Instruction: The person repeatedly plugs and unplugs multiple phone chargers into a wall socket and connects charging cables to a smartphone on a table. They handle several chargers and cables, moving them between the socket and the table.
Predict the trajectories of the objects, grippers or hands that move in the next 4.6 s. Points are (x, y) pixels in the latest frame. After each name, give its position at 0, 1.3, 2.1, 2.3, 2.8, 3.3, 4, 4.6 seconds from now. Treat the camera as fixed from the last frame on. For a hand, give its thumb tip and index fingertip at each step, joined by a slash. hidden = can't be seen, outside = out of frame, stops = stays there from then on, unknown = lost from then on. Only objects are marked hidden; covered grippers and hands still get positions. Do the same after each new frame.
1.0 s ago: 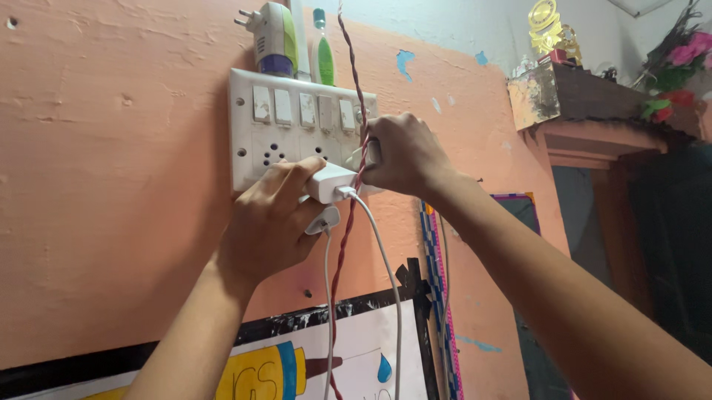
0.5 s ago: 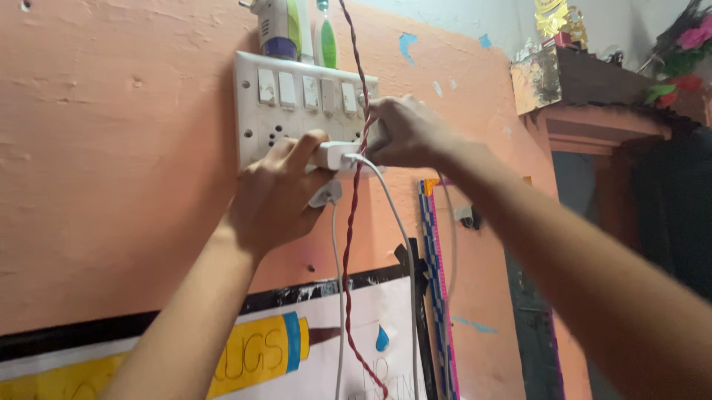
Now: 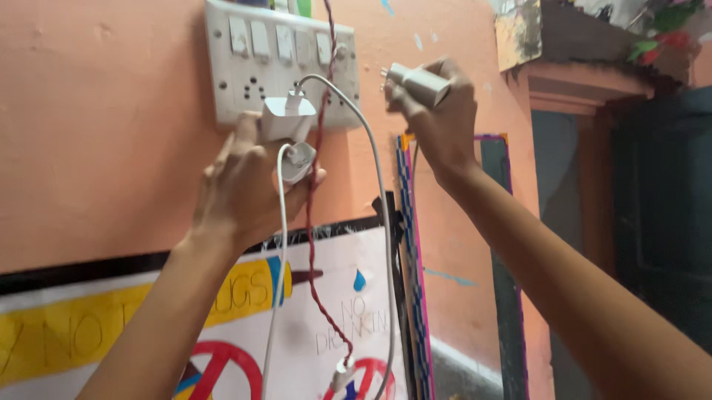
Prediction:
large white charger with cable: (288, 118) outside outside outside outside outside outside outside
small white charger with cable: (296, 162) outside outside outside outside outside outside outside
cream charger with cable: (421, 84) outside outside outside outside outside outside outside
left hand: (311, 179)/(293, 154) outside outside outside outside outside outside outside
right hand: (390, 91)/(408, 83) outside outside outside outside outside outside outside

